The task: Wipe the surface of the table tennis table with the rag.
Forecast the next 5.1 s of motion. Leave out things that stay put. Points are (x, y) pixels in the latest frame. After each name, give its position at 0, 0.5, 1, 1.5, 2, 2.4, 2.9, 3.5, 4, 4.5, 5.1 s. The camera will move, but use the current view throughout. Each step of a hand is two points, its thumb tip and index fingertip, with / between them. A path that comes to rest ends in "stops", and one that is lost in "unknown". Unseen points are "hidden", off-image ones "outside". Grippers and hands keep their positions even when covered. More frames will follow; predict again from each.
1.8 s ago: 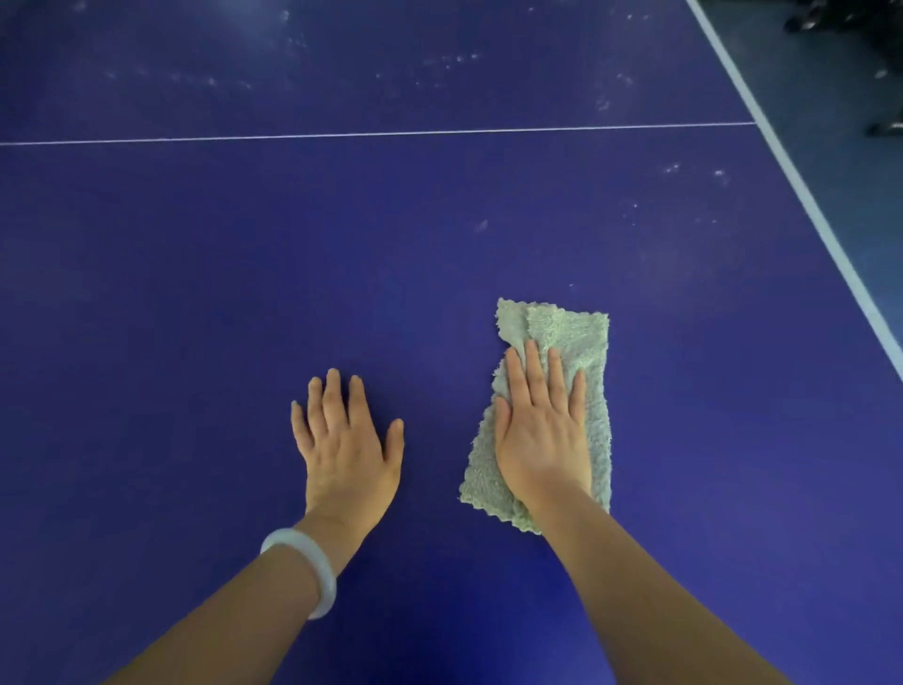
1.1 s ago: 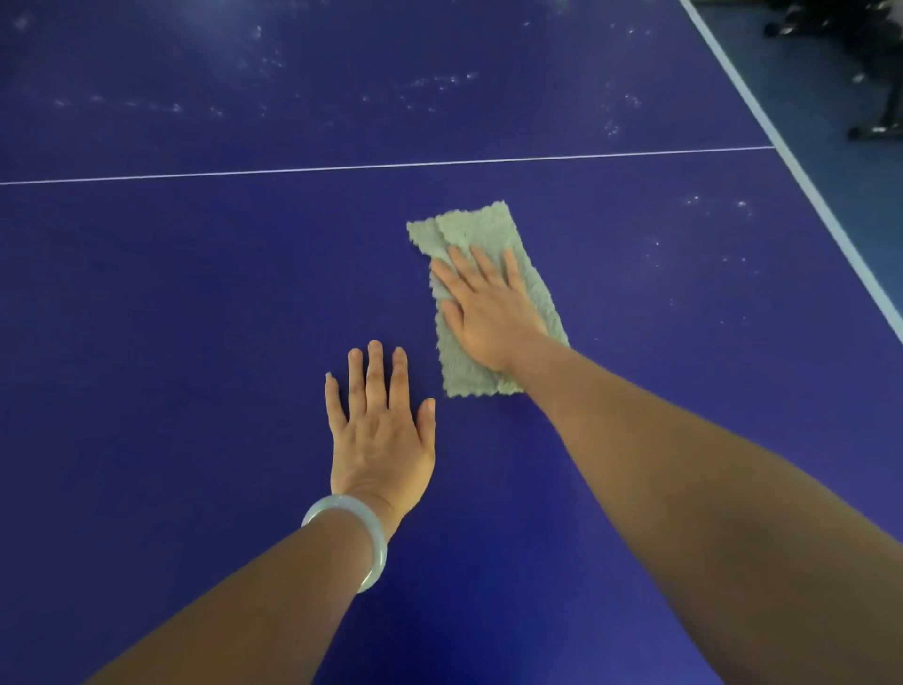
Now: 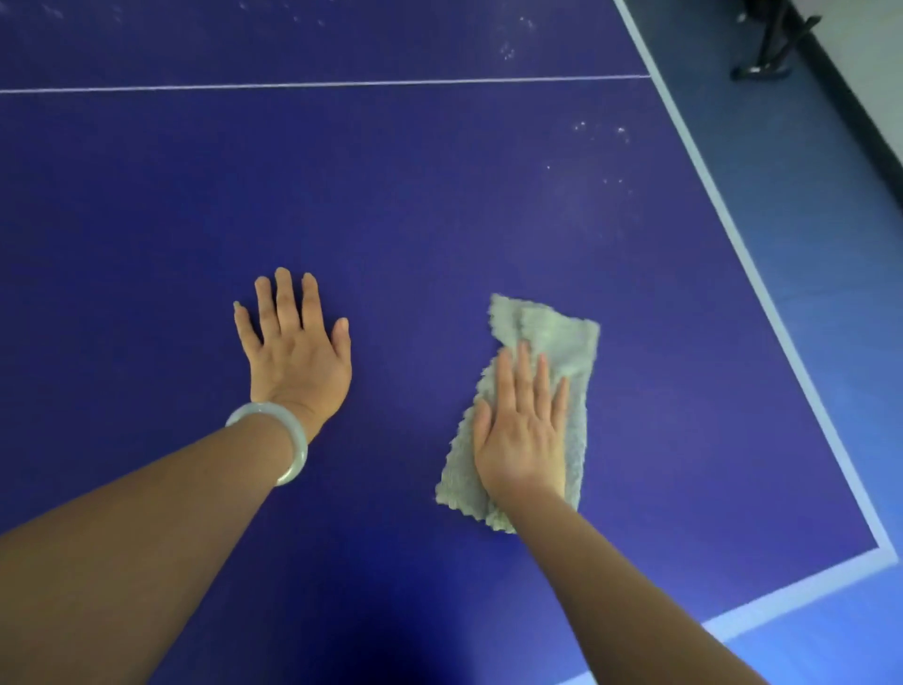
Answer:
pale green rag: (525, 414) (614, 464) (689, 530) (699, 500) (791, 454) (808, 474) (737, 345) (718, 351) (712, 278) (687, 250) (596, 238)
left hand: (338, 323)/(300, 281) (520, 464)/(471, 420) (562, 472)/(491, 434) (553, 468)/(489, 434) (549, 463)/(485, 439) (673, 429)/(616, 426) (673, 429)/(616, 426) (672, 430)/(613, 429) (671, 402)/(613, 417) (638, 326)/(594, 364) (638, 326)/(595, 364)
right hand: (487, 402)/(511, 356) (576, 453)/(592, 401) (651, 531)/(641, 472) (664, 511)/(647, 456) (759, 465)/(730, 418) (784, 496)/(745, 457) (716, 365)/(687, 325) (706, 373)/(667, 343) (699, 300)/(662, 277) (681, 277)/(642, 267) (599, 265)/(555, 257)

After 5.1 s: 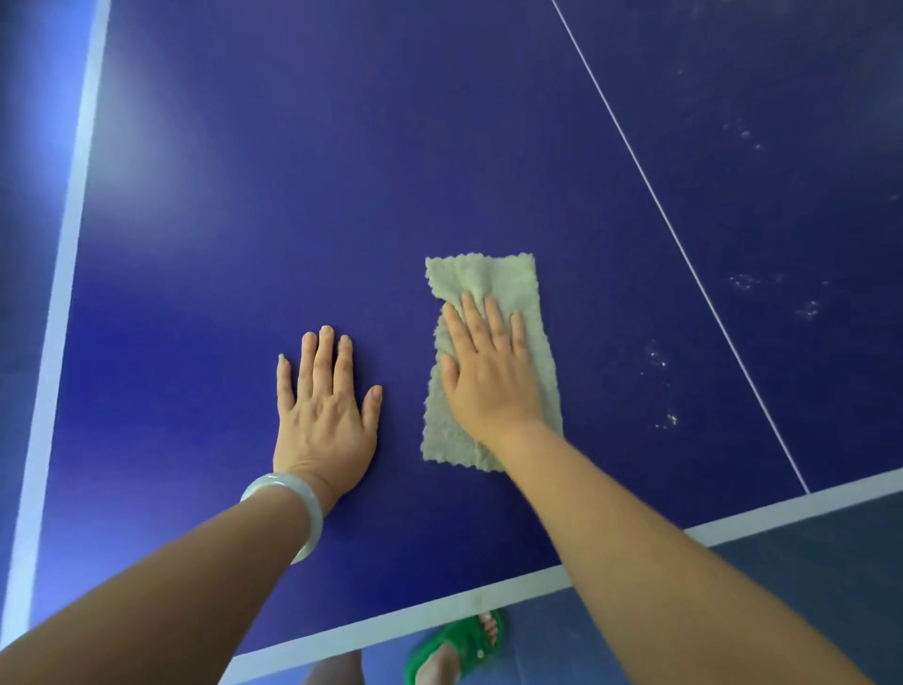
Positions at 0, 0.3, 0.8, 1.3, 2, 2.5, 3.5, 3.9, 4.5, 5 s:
pale green rag: (491, 362) (546, 410) (593, 407) (600, 351) (537, 258) (557, 275) (654, 427) (730, 457) (740, 477) (758, 474)
left hand: (372, 384)/(336, 340) (372, 386)/(336, 342) (370, 386)/(335, 345) (492, 364)/(454, 315) (492, 364)/(455, 320) (490, 363)/(451, 318) (490, 364)/(452, 316) (489, 364)/(452, 316) (597, 388)/(554, 334) (594, 387)/(550, 338)
right hand: (450, 351)/(457, 304) (509, 391)/(537, 345) (554, 390)/(577, 346) (566, 331)/(585, 289) (498, 255)/(489, 215) (516, 267)/(525, 226) (618, 399)/(645, 360) (687, 424)/(731, 394) (680, 456)/(720, 412) (706, 459)/(737, 410)

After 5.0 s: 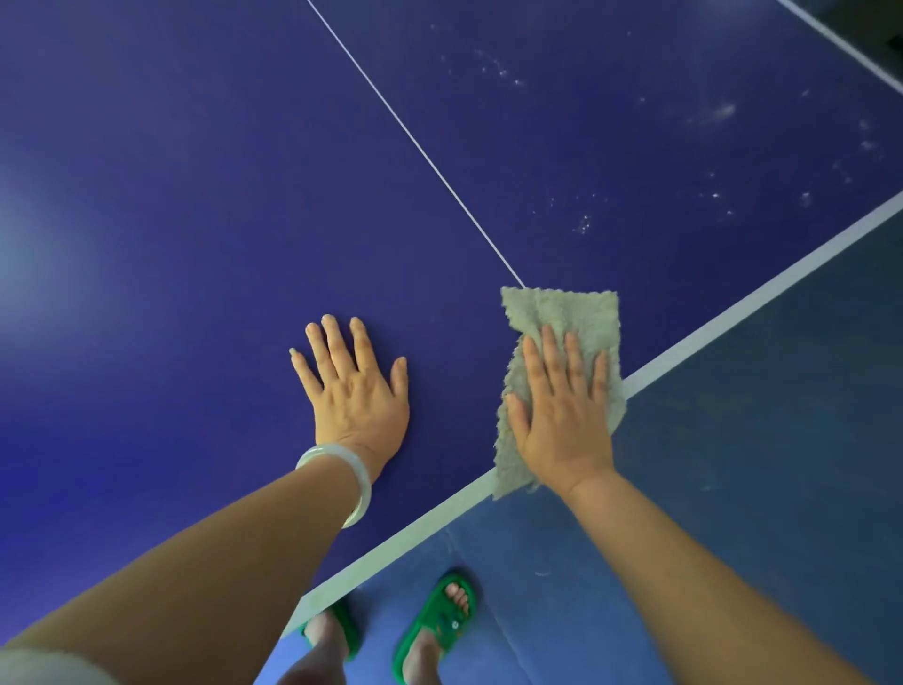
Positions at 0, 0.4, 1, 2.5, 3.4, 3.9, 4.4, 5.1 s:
pale green rag: (560, 388) (604, 355) (509, 308) (633, 256) (582, 263) (589, 275) (673, 245) (696, 219)
left hand: (396, 359)/(349, 324) (392, 356)/(348, 323) (391, 361)/(348, 330) (503, 331)/(443, 322) (505, 330)/(442, 323) (504, 331)/(444, 323) (540, 314)/(487, 305) (625, 257)/(554, 261)
right hand: (514, 391)/(534, 337) (565, 367)/(575, 319) (467, 307)/(472, 265) (601, 265)/(581, 228) (557, 272)/(527, 241) (562, 286)/(535, 249) (643, 251)/(626, 215) (673, 227)/(646, 193)

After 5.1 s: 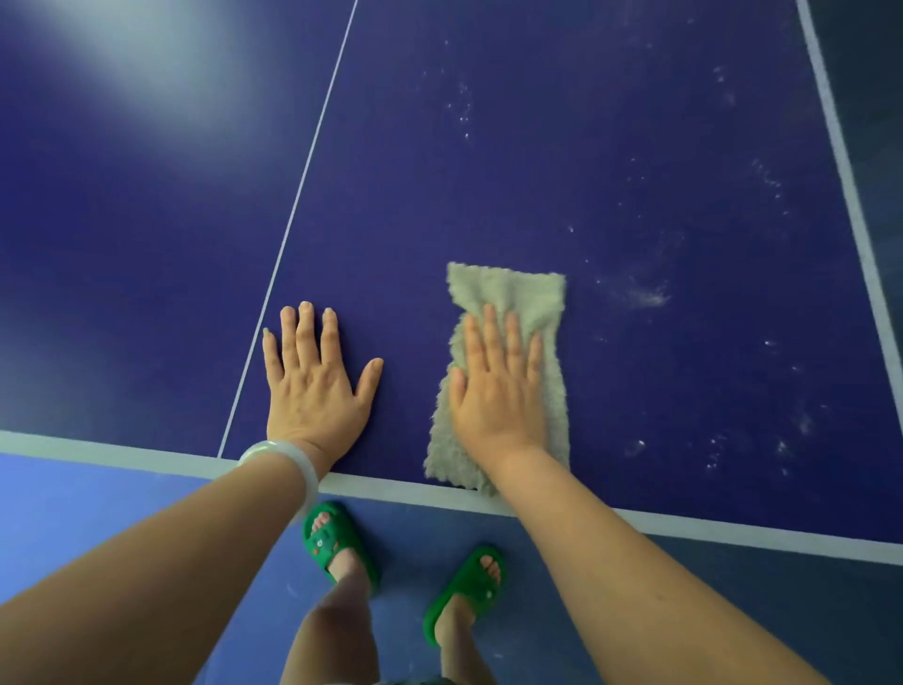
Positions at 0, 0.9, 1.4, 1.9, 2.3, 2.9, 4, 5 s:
pale green rag: (504, 379) (553, 367) (593, 387) (660, 416) (734, 428) (752, 424) (800, 430) (877, 401)
left hand: (375, 357)/(323, 313) (374, 356)/(322, 312) (372, 354)/(321, 314) (539, 374)/(489, 324) (535, 374)/(487, 325) (533, 373)/(485, 327) (649, 377)/(579, 341) (645, 373)/(582, 341)
right hand: (463, 367)/(480, 317) (516, 346)/(540, 302) (551, 365)/(580, 322) (623, 391)/(657, 353) (702, 396)/(742, 367) (720, 395)/(757, 365) (759, 428)/(752, 373) (848, 383)/(858, 340)

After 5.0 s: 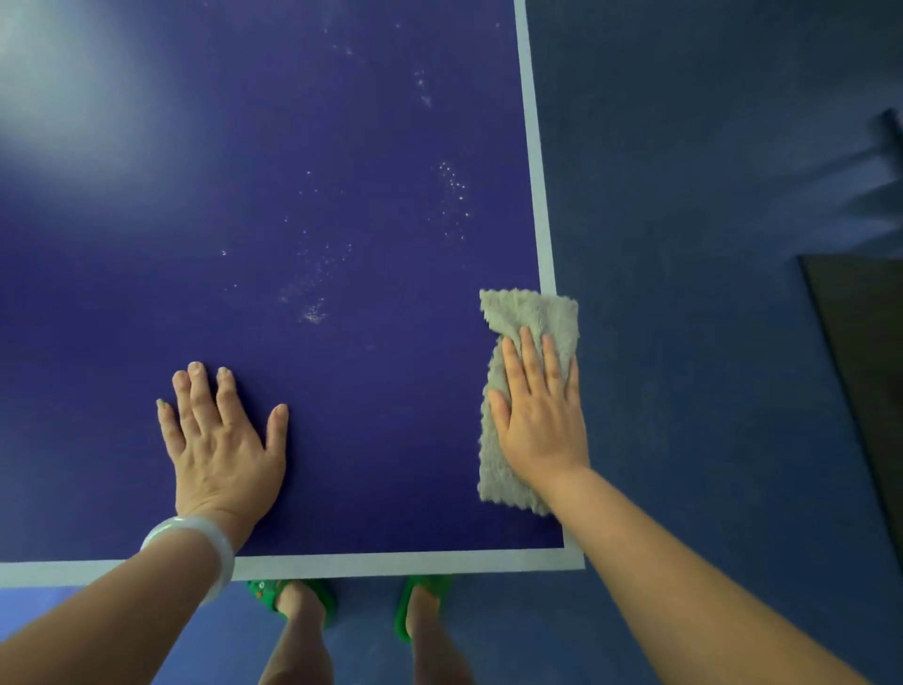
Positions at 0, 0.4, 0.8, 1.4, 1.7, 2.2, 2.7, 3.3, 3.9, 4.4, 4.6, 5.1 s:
pale green rag: (531, 400) (514, 350) (523, 339) (489, 377) (535, 337) (518, 356) (489, 383) (534, 358) (509, 301) (470, 290) (449, 376) (394, 383)
left hand: (275, 401)/(214, 373) (277, 403)/(216, 375) (277, 403)/(218, 374) (278, 404)/(219, 376) (277, 404)/(219, 376) (277, 403)/(217, 376) (275, 402)/(218, 375) (277, 405)/(218, 375) (278, 404)/(219, 375) (279, 404)/(222, 375) (274, 403)/(222, 377) (177, 380)/(153, 353)
right hand: (500, 385)/(518, 339) (473, 334)/(497, 292) (486, 327)/(506, 286) (447, 371)/(458, 321) (502, 322)/(520, 284) (483, 339)/(503, 298) (446, 376)/(453, 328) (512, 339)/(532, 299) (476, 288)/(492, 250) (434, 274)/(462, 239) (411, 364)/(446, 322) (351, 372)/(392, 328)

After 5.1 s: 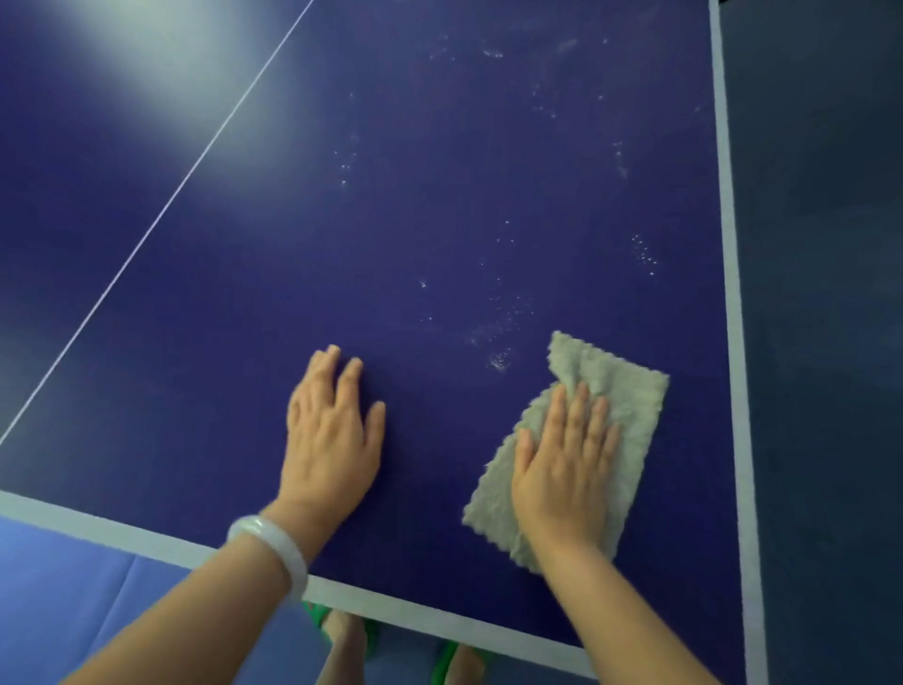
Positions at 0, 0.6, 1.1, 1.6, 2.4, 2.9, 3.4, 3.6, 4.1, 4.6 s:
pale green rag: (571, 453) (472, 369) (454, 333) (401, 338) (348, 264) (348, 153) (346, 203) (445, 275) (473, 355) (466, 358)
left hand: (375, 403)/(348, 368) (277, 347)/(245, 306) (275, 347)/(246, 308) (258, 337)/(244, 311) (188, 262)/(151, 231) (186, 260)/(155, 234) (190, 266)/(154, 233) (192, 267)/(153, 235) (193, 266)/(156, 235) (354, 387)/(332, 345)
right hand: (531, 431)/(572, 394) (429, 345)/(478, 314) (417, 309)/(463, 277) (363, 322)/(380, 280) (310, 254)/(326, 216) (309, 141)/(327, 113) (309, 191)/(330, 158) (414, 253)/(457, 229) (444, 331)/(487, 304) (429, 335)/(468, 300)

